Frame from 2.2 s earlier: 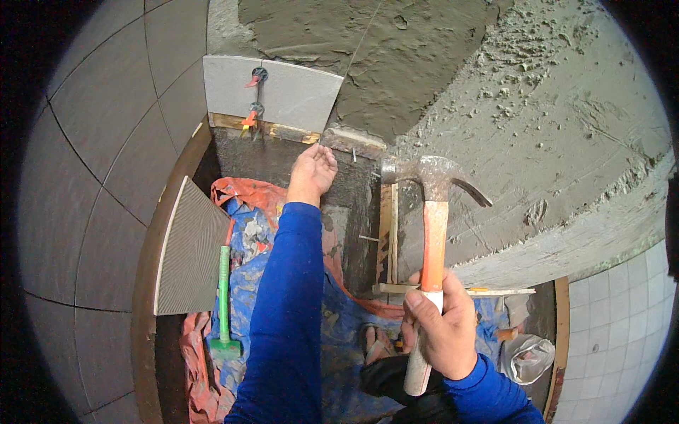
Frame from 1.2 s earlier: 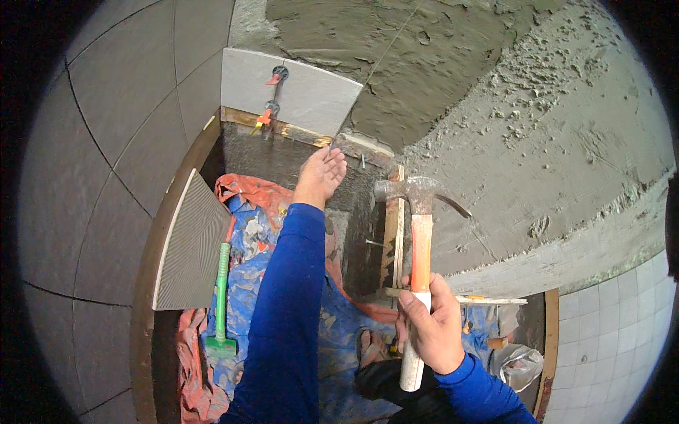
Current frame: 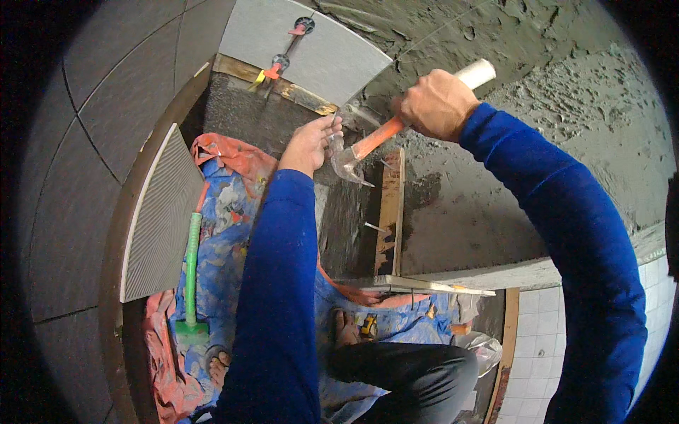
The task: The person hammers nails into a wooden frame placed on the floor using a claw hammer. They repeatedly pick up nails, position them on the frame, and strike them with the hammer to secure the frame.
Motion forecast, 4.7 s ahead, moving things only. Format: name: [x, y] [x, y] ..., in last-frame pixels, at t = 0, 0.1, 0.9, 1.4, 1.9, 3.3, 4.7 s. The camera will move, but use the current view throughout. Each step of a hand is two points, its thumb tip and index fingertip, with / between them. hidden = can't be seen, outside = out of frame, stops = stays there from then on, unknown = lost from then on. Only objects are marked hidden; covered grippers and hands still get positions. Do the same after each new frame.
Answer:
claw hammer with orange and white handle: [387, 131] [384, 131] [389, 131] [391, 134] [390, 147] [402, 339] [353, 169]
left hand: [330, 115]/[338, 120] [331, 115]/[338, 120] [332, 115]/[337, 120] [332, 115]/[336, 120] [331, 117]/[336, 120] [367, 246]/[364, 245] [419, 270]/[393, 251]
right hand: [414, 113]/[419, 112] [407, 114]/[413, 113] [416, 118]/[422, 115] [411, 120]/[414, 116] [408, 138]/[416, 137] [420, 341]/[414, 328] [373, 183]/[368, 167]

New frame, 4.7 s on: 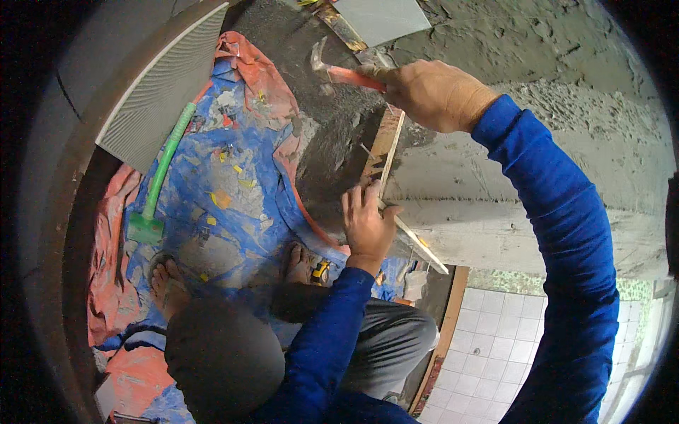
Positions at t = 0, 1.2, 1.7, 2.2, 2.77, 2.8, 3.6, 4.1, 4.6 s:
claw hammer with orange and white handle: [377, 85] [381, 106] [488, 268] [438, 322] [415, 243] [413, 244] [456, 203] [405, 78] [408, 75]
left hand: [396, 207]/[377, 181] [397, 209]/[380, 182] [381, 211]/[372, 181] [372, 178]/[365, 175] [365, 176]/[361, 174] [366, 176]/[363, 174] [384, 169]/[371, 179] [386, 171]/[373, 178] [392, 166]/[384, 168]
right hand: [392, 99]/[388, 89] [396, 107]/[361, 101] [468, 289]/[480, 275] [426, 334]/[424, 337] [400, 269]/[418, 245] [397, 267]/[417, 242] [447, 228]/[469, 186] [415, 93]/[410, 75] [416, 87]/[422, 80]

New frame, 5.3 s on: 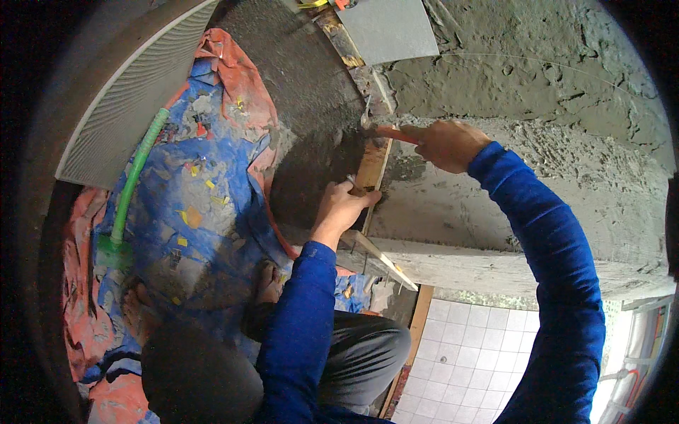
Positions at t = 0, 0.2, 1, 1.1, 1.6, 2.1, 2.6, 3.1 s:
claw hammer with orange and white handle: [406, 137] [399, 102] [393, 63] [422, 97] [478, 293] [452, 312] [446, 312] [435, 308]
left hand: [377, 196]/[361, 193] [379, 195]/[368, 192] [376, 194]/[363, 191] [375, 196]/[364, 194] [347, 189]/[336, 187] [360, 203]/[348, 205] [340, 196]/[336, 194] [328, 208]/[325, 195]
right hand: [423, 146]/[400, 126] [413, 118]/[399, 92] [409, 86]/[419, 78] [428, 112]/[438, 108] [456, 315]/[459, 311] [438, 321]/[433, 325] [430, 320]/[425, 321] [426, 317]/[425, 311]

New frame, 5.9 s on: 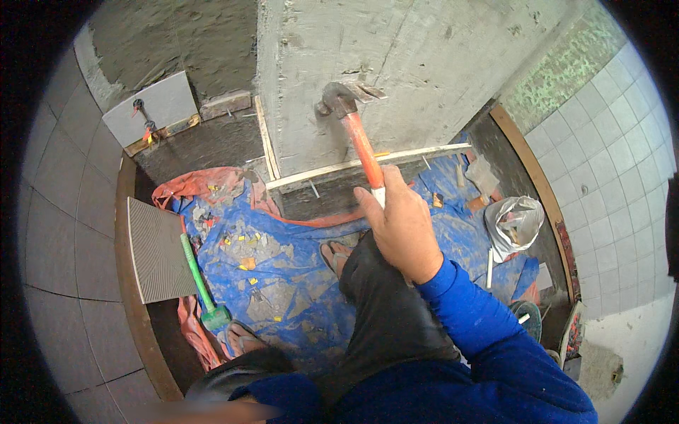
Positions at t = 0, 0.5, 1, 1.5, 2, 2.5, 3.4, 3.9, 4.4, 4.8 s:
claw hammer with orange and white handle: [370, 170] [372, 166] [373, 168] [383, 166] [396, 160] [402, 157] [406, 156] [406, 152] [407, 147] [411, 144]
right hand: [360, 194]/[377, 181] [363, 192]/[378, 180] [362, 193]/[378, 177] [369, 189]/[383, 178] [383, 187]/[392, 181] [390, 176]/[396, 174] [393, 175]/[399, 172] [395, 169]/[399, 170] [396, 166]/[405, 167] [401, 165]/[409, 166]

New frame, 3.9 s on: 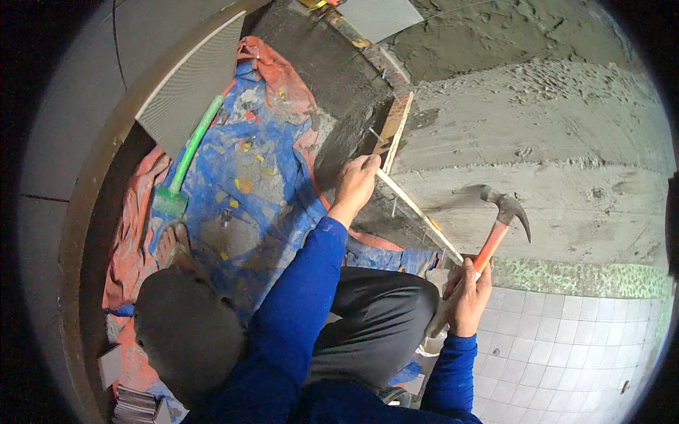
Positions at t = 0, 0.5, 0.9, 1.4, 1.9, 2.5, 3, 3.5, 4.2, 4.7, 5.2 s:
left hand: [376, 156]/[374, 158] [389, 168]/[376, 161] [373, 161]/[377, 159] [388, 169]/[377, 160] [387, 171]/[378, 159] [386, 170]/[376, 158] [386, 172]/[376, 158] stops

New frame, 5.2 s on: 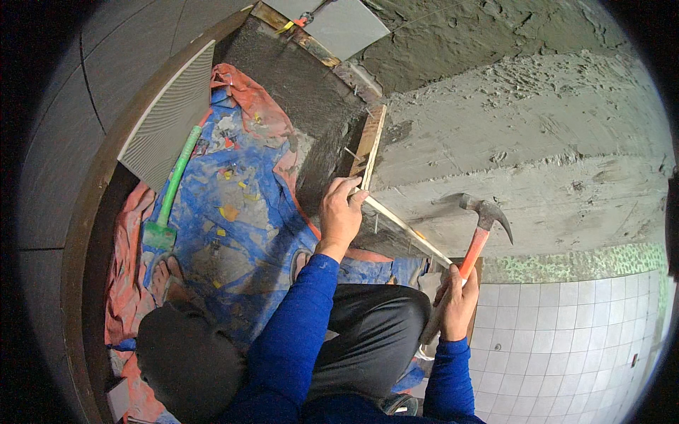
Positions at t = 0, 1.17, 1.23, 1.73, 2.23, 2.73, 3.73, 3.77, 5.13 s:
claw hammer with orange and white handle: [470, 260] [468, 263] [469, 262] [467, 261] [458, 260] [448, 261] [422, 251] [424, 252] [354, 318]
left hand: [364, 193]/[359, 180] [355, 203]/[355, 186] [354, 203]/[355, 185] [367, 173]/[349, 167] [363, 178]/[347, 171] [358, 165]/[345, 167] [225, 158]/[220, 144] [221, 159]/[215, 145] [192, 180]/[188, 145]
right hand: [455, 266]/[453, 269] [454, 271]/[452, 273] [454, 270]/[453, 272] [453, 268]/[450, 268] [446, 269]/[445, 274] [441, 268]/[441, 271] [420, 265]/[424, 258] [424, 265]/[426, 259] [364, 326]/[362, 329]

